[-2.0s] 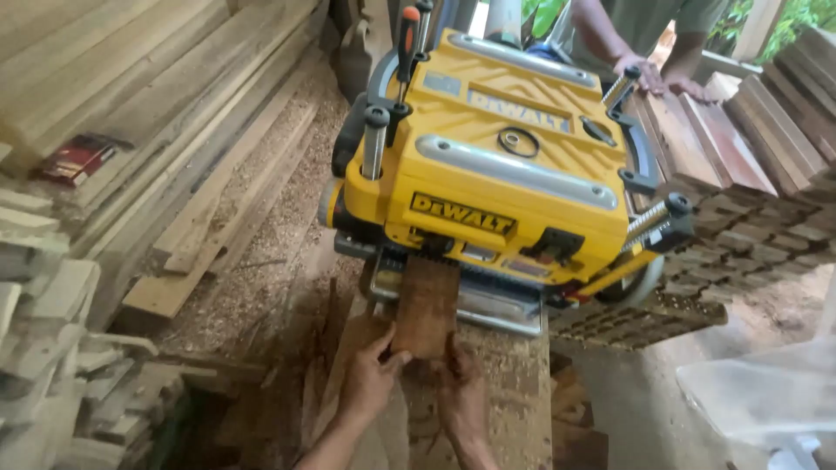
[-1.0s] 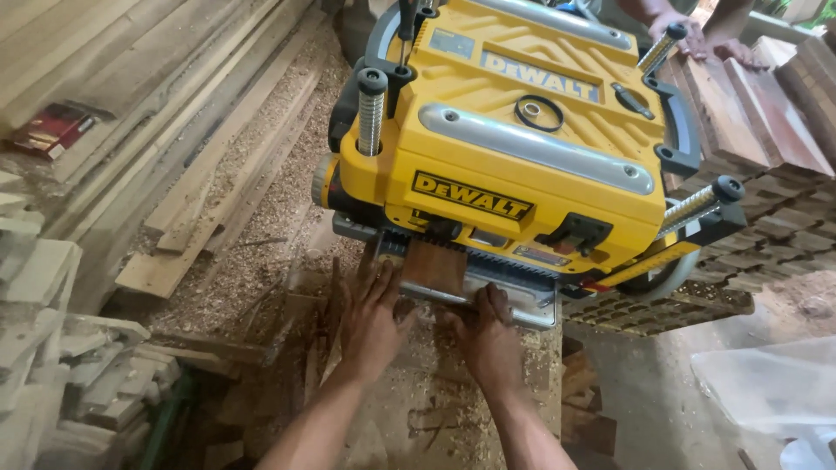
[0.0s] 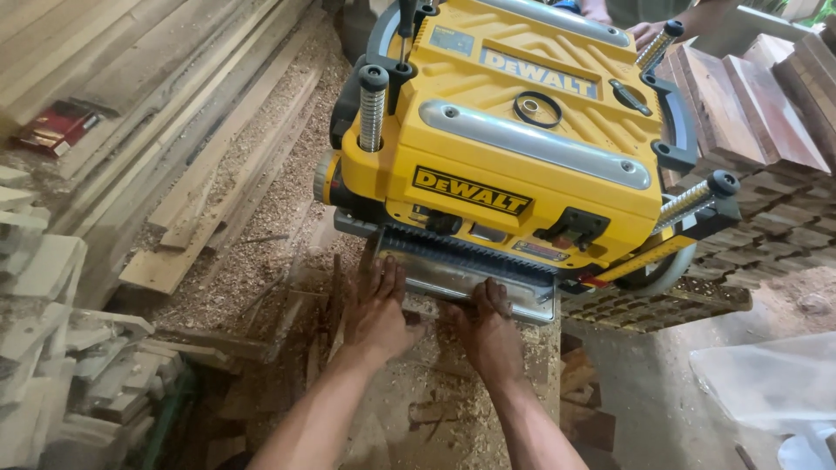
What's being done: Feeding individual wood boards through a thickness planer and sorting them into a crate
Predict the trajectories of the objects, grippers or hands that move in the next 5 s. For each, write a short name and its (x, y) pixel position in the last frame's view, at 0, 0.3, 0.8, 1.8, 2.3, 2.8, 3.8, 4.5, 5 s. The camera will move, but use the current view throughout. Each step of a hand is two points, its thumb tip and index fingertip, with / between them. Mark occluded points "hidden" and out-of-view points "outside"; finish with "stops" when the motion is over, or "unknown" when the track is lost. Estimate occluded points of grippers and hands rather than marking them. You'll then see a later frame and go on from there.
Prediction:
left hand: (433, 325)/(400, 270) (435, 327)/(400, 270) (426, 328)/(402, 266) (428, 327)/(401, 267) (430, 334)/(404, 322) outside/(554, 459) unknown
right hand: (445, 310)/(473, 289) (449, 314)/(475, 286) (459, 315)/(481, 282) (453, 321)/(482, 283) (458, 359)/(458, 322) outside outside outside outside

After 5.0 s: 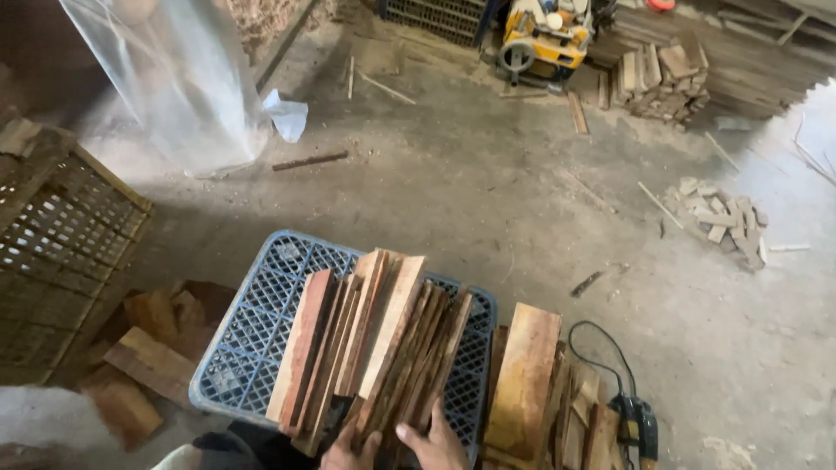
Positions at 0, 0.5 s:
left hand: (382, 435)/(361, 418) (368, 448)/(356, 426)
right hand: (399, 415)/(442, 401) (402, 423)/(445, 383)

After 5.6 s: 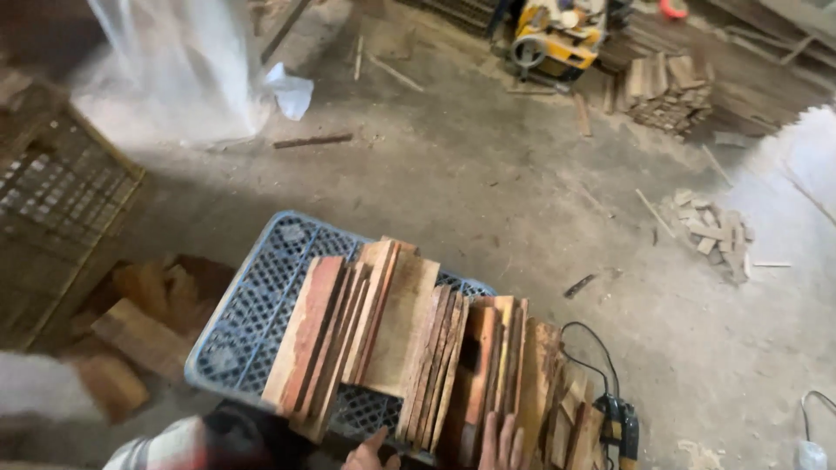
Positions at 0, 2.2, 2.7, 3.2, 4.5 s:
tan wood board with dark grain: hidden (373, 317) (365, 306) (403, 369) (394, 371)
pale wood board: (400, 324) (393, 318) (382, 294) (431, 366) (421, 364)
right hand: (490, 444)/(491, 417) (370, 347)/(388, 346) (353, 334)/(380, 321) (404, 399)/(451, 379) (411, 410)/(425, 394)

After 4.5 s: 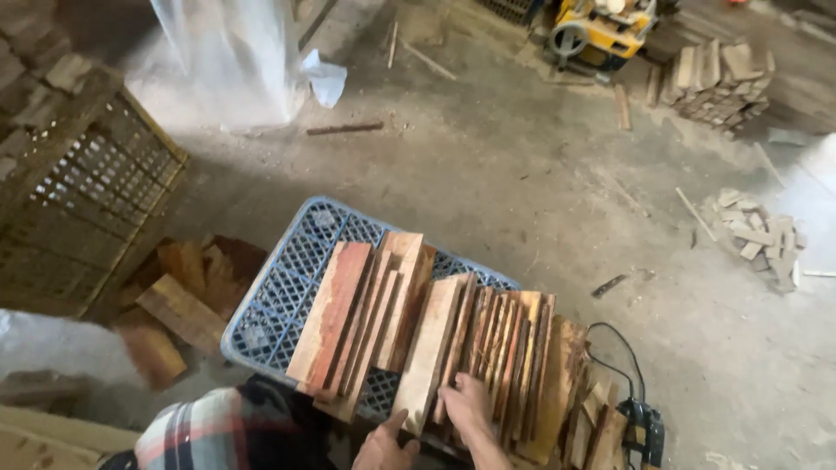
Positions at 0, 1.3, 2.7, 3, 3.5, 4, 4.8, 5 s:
tan wood board with dark grain: (428, 350) (402, 344) (333, 302) (27, 448) outside outside outside outside
left hand: (414, 440)/(403, 413) (375, 422)/(376, 401) (314, 380)/(309, 338) outside/(55, 454) outside outside outside outside
right hand: (443, 389)/(456, 376) (383, 407)/(397, 395) (373, 374)/(372, 312) (171, 462)/(143, 389) outside outside outside outside

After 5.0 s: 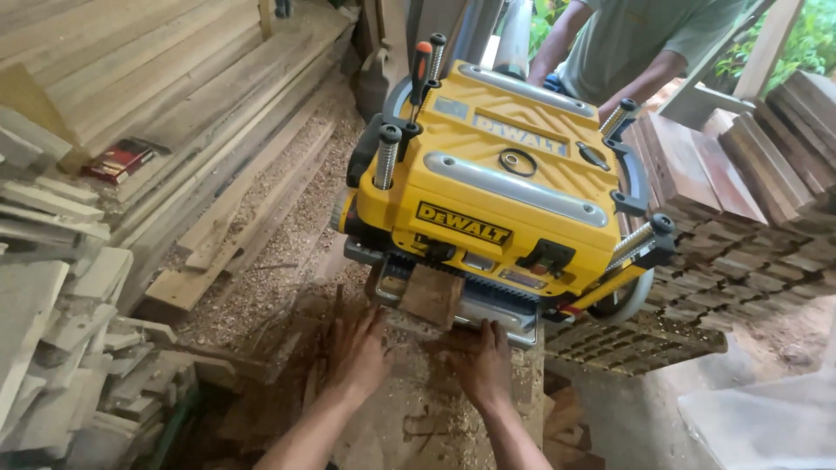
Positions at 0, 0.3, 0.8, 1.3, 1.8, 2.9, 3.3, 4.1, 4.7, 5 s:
tan wood board with dark grain: (432, 295) (432, 295) (440, 292) (443, 286) (443, 282) hidden hidden hidden hidden hidden
left hand: (397, 353)/(388, 307) (419, 333)/(403, 289) (429, 330)/(407, 284) (433, 313)/(414, 281) (456, 316)/(422, 279) (430, 348)/(436, 298) (428, 358)/(430, 303) (429, 358)/(432, 303) (431, 357)/(431, 303) (445, 360)/(433, 304)
right hand: (446, 353)/(488, 321) (445, 342)/(480, 315) (457, 321)/(479, 322) (461, 309)/(487, 319) (462, 292)/(483, 314) (447, 342)/(467, 301) (500, 370)/(496, 320) (506, 370)/(503, 315) stops

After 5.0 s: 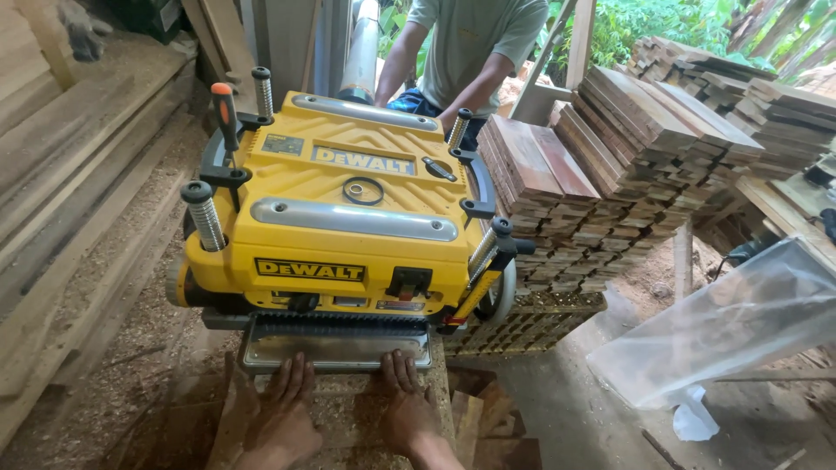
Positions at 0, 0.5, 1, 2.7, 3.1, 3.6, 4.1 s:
left hand: (329, 425)/(308, 364) (337, 444)/(311, 368) (339, 437)/(311, 372) outside outside outside outside
right hand: (400, 411)/(388, 354) (370, 391)/(387, 354) (398, 398)/(391, 358) outside outside outside outside

